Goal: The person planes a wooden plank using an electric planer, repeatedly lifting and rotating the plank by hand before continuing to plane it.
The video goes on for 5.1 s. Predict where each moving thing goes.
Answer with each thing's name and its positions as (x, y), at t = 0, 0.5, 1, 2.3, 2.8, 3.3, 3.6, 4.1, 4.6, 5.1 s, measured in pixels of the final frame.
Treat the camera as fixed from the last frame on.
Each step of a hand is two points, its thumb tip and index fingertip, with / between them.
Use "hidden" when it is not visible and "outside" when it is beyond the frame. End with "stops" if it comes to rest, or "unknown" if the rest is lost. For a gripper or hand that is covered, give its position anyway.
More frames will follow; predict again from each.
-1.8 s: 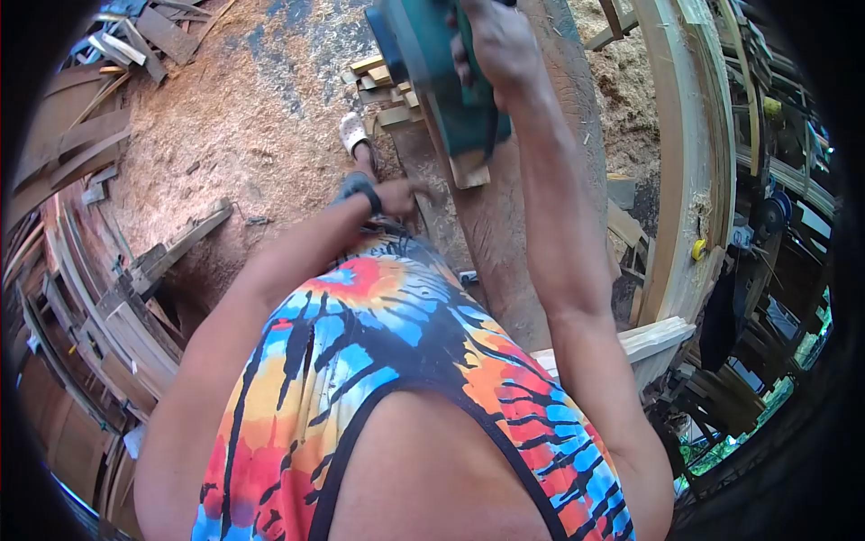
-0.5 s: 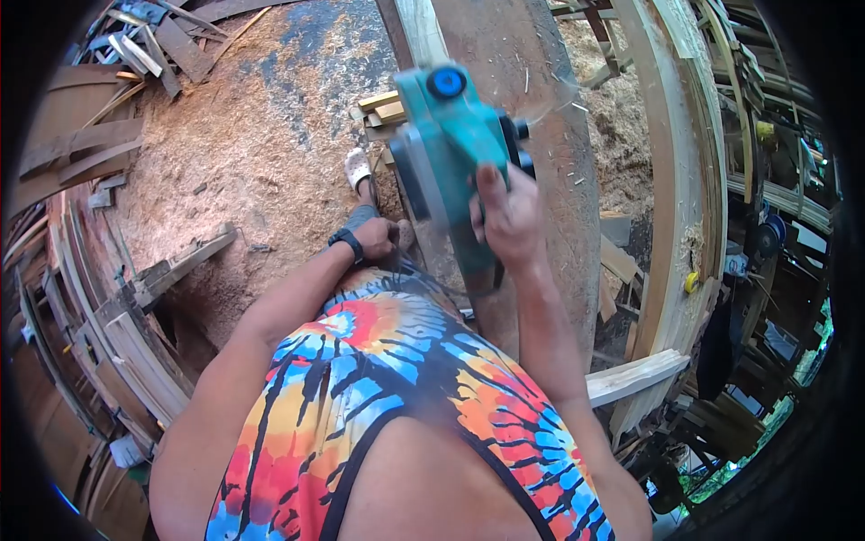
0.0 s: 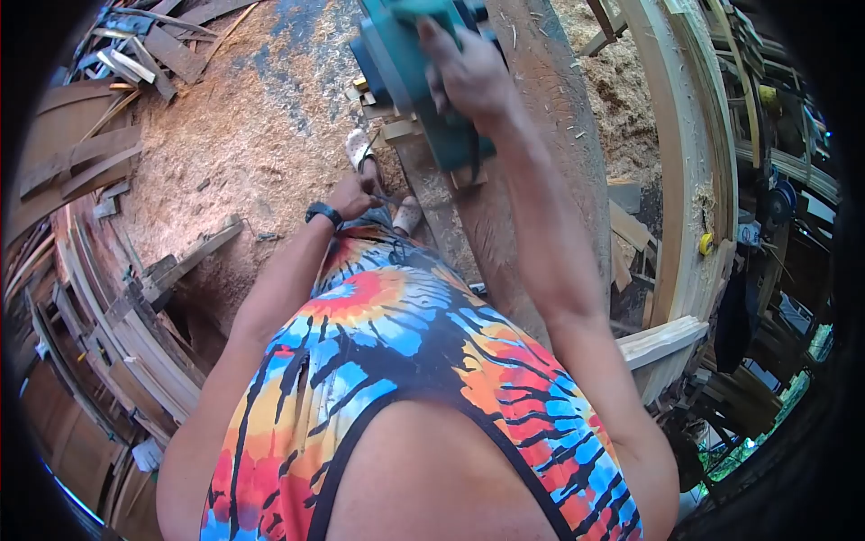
teal electric planer: (426, 61) (484, 216) (467, 156) hidden hidden hidden hidden hidden outside hidden
long pale wooden plank: (466, 179) (466, 179) (466, 179) outside outside outside outside outside outside outside
black power cord: (399, 206) (412, 220) (426, 235) outside outside outside hidden hidden hidden outside
left hand: (376, 203)/(372, 198) (402, 239)/(402, 235) (391, 217)/(382, 210) outside outside outside outside (407, 2)/(383, 1) (410, 15)/(404, 27) (409, 13)/(398, 28)
right hand: (424, 28)/(425, 56) (511, 287)/(498, 266) (501, 206)/(488, 201) unknown

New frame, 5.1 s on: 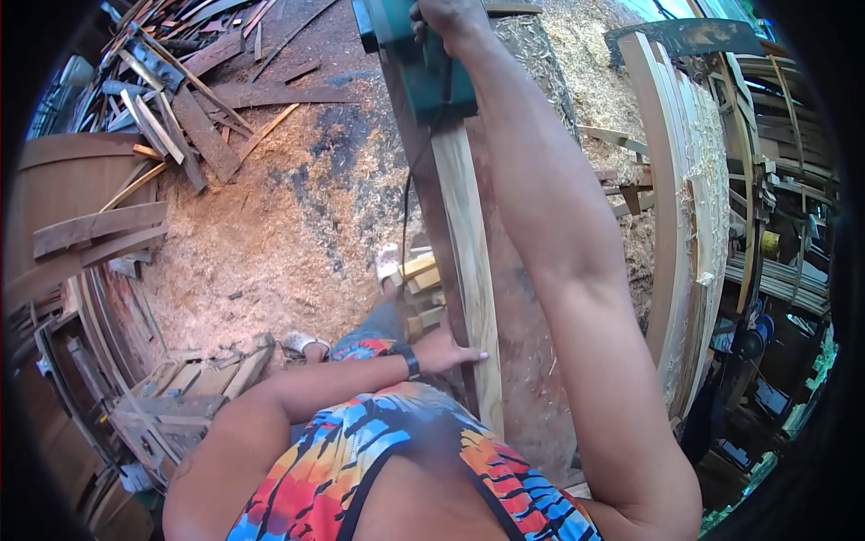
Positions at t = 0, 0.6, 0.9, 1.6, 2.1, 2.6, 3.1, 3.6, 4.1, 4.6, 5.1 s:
teal electric planer: (416, 34) (471, 229) (444, 125) (456, 155) (538, 464) (538, 476) stops
long pale wooden plank: (464, 216) (442, 106) (479, 303) (479, 290) (477, 318) (458, 360) (490, 483) (507, 489) (505, 472) (583, 411) (590, 388)
left hand: (484, 354)/(466, 322) (483, 375)/(477, 348) (486, 375)/(478, 349) (477, 364)/(461, 328) (473, 382)/(446, 354) (484, 428)/(463, 400) outside outside outside outside outside
right hand: outside (501, 277)/(482, 272) (469, 112)/(458, 145) (451, 174)/(458, 148) (544, 490)/(544, 467) (557, 491)/(547, 473) (556, 491)/(545, 472) (554, 489)/(541, 477) (554, 490)/(543, 475) stops

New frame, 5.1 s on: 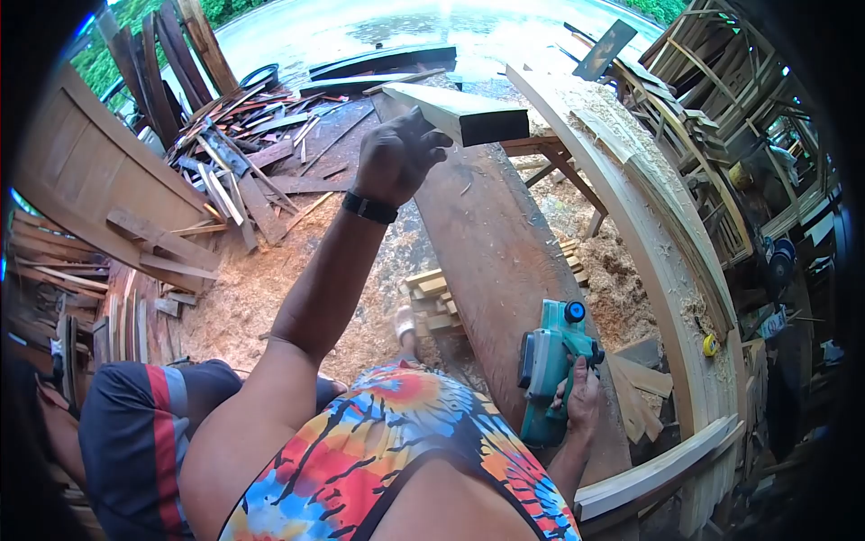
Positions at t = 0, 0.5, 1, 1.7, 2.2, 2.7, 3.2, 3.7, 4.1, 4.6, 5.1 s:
teal electric planer: (557, 362) (559, 361) (557, 363) (559, 361) (555, 361) (547, 360) (492, 333) (455, 255) (424, 169) (394, 107) (410, 149)
long pale wooden plank: (457, 111) (450, 113) (432, 119) (408, 124) (432, 207) (438, 219) (445, 224) stops
black power cord: hidden hidden hidden hidden hidden hidden hidden hidden (456, 343) (404, 223) (394, 295)
left hand: (410, 118)/(437, 107) (402, 113)/(427, 109) (386, 127)/(417, 108) (374, 127)/(407, 109) (435, 208)/(445, 216) (472, 272)/(427, 245) (403, 208)/(398, 220) (447, 388)/(452, 393) (415, 339)/(424, 344) (393, 251)/(397, 252) (385, 298)/(377, 306)
right hand: (585, 357)/(567, 360) (586, 356)/(567, 360) (585, 355)/(566, 360) (584, 356)/(566, 360) (579, 359)/(564, 360) (578, 365)/(561, 359) (511, 360)/(499, 371) (462, 273)/(466, 289) (424, 171)/(433, 193) (388, 80)/(393, 98) (413, 128)/(417, 149)

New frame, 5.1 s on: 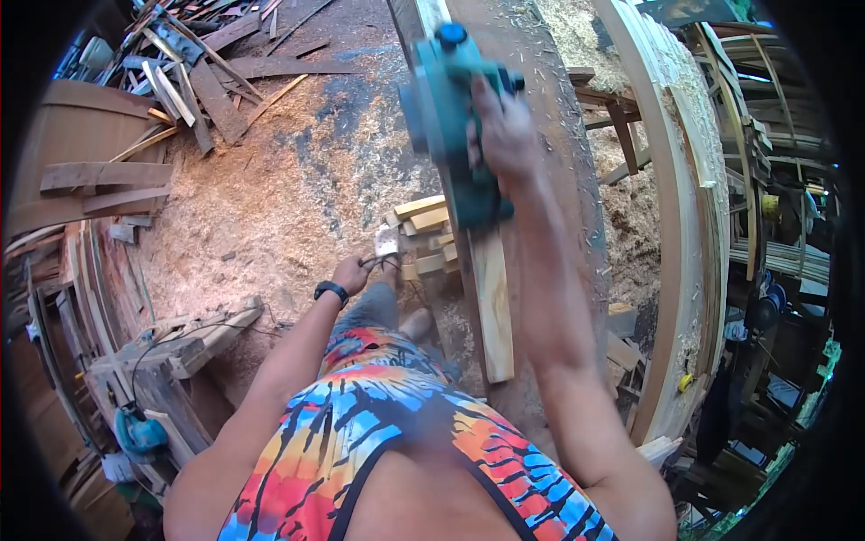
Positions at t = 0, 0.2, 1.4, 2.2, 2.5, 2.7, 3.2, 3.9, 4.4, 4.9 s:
teal electric planer: (459, 115) (498, 303) (478, 173) (434, 13) (468, 148) (506, 318) (509, 414) (511, 387) (507, 335) (499, 245)
black power cord: (385, 257) (393, 268) (436, 324) (404, 149) (419, 256) (401, 292) (426, 321) (420, 309) (463, 408) (493, 402)
left hand: (374, 263)/(363, 268) (385, 313)/(381, 311) (378, 283)/(366, 287) (381, 226)/(377, 232) (367, 291)/(356, 294) (377, 336)/(369, 333) (410, 382)/(406, 373) (417, 346)/(408, 337) (421, 324)/(418, 317) (445, 303)/(442, 302)
right hand: (478, 79)/(469, 113) (527, 349)/(508, 339) (492, 188)/(487, 210) outside (479, 91)/(477, 121) (528, 339)/(513, 330) (519, 467)/(513, 451) (521, 437)/(515, 413) (517, 369)/(510, 355) (504, 256)/(497, 256)

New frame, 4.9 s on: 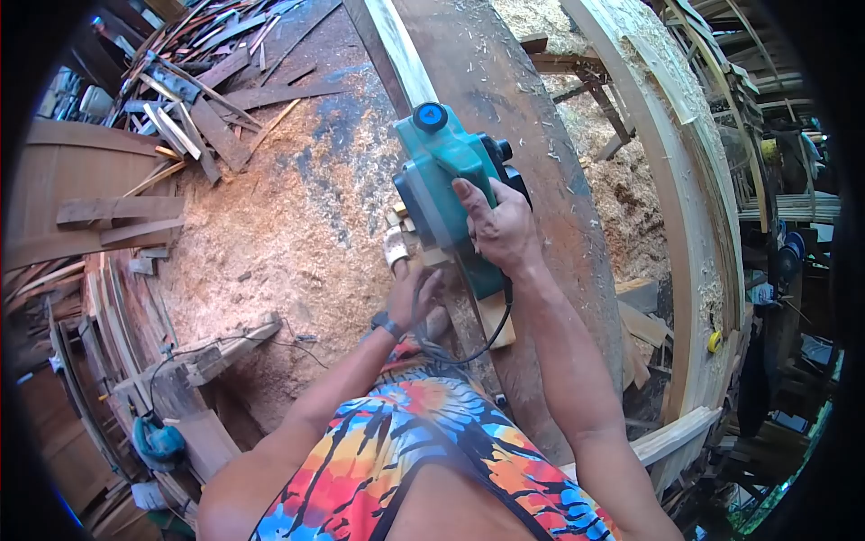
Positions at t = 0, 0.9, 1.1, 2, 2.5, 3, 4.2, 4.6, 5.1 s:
teal electric planer: (457, 183) (416, 89) (408, 74) (386, 12) outside outside (453, 89) (575, 345) (579, 400)
long pale wooden plank: (412, 74) (463, 212) (458, 202) (431, 67) (440, 26) (365, 1) (365, 1) (424, 138) (454, 203)
black power cord: (480, 349) (460, 281) (461, 266) (444, 176) (401, 146) (391, 106) hidden hidden hidden
left hand: (438, 274)/(437, 276) (454, 208)/(431, 203) (449, 202)/(421, 195) (448, 206)/(425, 198) (452, 206)/(430, 185) (393, 166)/(383, 161) (379, 283)/(379, 274) (477, 177)/(421, 140) (474, 199)/(445, 183)
right hand: (457, 185)/(463, 201) (406, 55)/(424, 92) (400, 39)/(418, 75) outside/(381, 11) outside outside (466, 141)/(482, 136) (573, 380)/(583, 373) (580, 424)/(588, 413)

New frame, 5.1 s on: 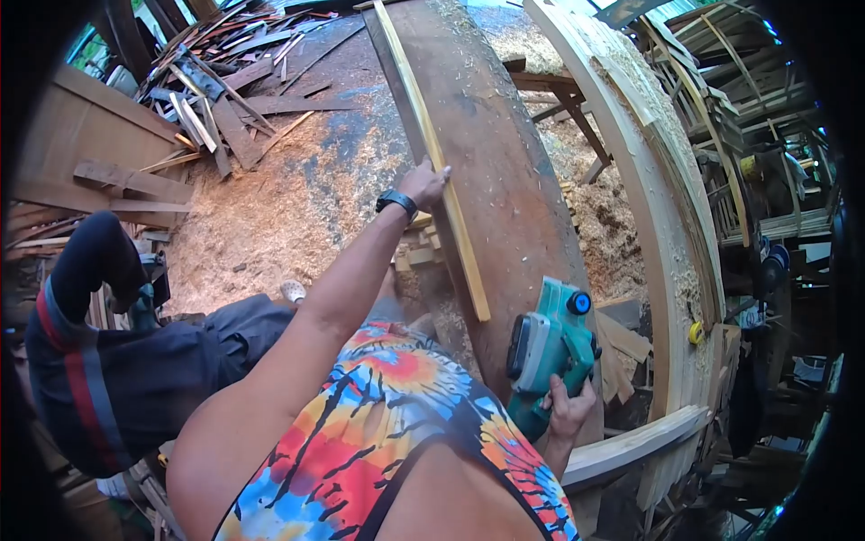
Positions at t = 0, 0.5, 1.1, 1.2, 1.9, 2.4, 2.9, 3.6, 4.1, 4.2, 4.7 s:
teal electric planer: (551, 352) (557, 293) (558, 275) (558, 274) (558, 278) (558, 278) (558, 280) (560, 278) stops
long pale wooden plank: (434, 156) (444, 185) (423, 174) (419, 179) (416, 75) (426, 58) (431, 51) (410, 61) (426, 97) (432, 136) (429, 150)
black power cord: hidden (516, 389) (521, 372) (521, 371) (522, 372) (530, 369) (530, 369) (527, 370) stops
left hand: (453, 170)/(431, 163) (477, 284)/(448, 237) (477, 293)/(440, 251) (475, 291)/(443, 240) (394, 105)/(430, 82) (413, 129)/(430, 69) (415, 97)/(436, 54) (375, 84)/(424, 68) (406, 107)/(424, 97) (436, 129)/(447, 134) (471, 220)/(433, 192)
right hand: (555, 376)/(563, 367) (571, 300)/(571, 303) (575, 272)/(572, 274) (573, 272)/(571, 273) (573, 271)/(570, 276) (574, 271)/(571, 278) (573, 271)/(571, 278) (572, 272)/(571, 278) (572, 273)/(572, 277) (572, 273)/(571, 276) (581, 277)/(573, 270)

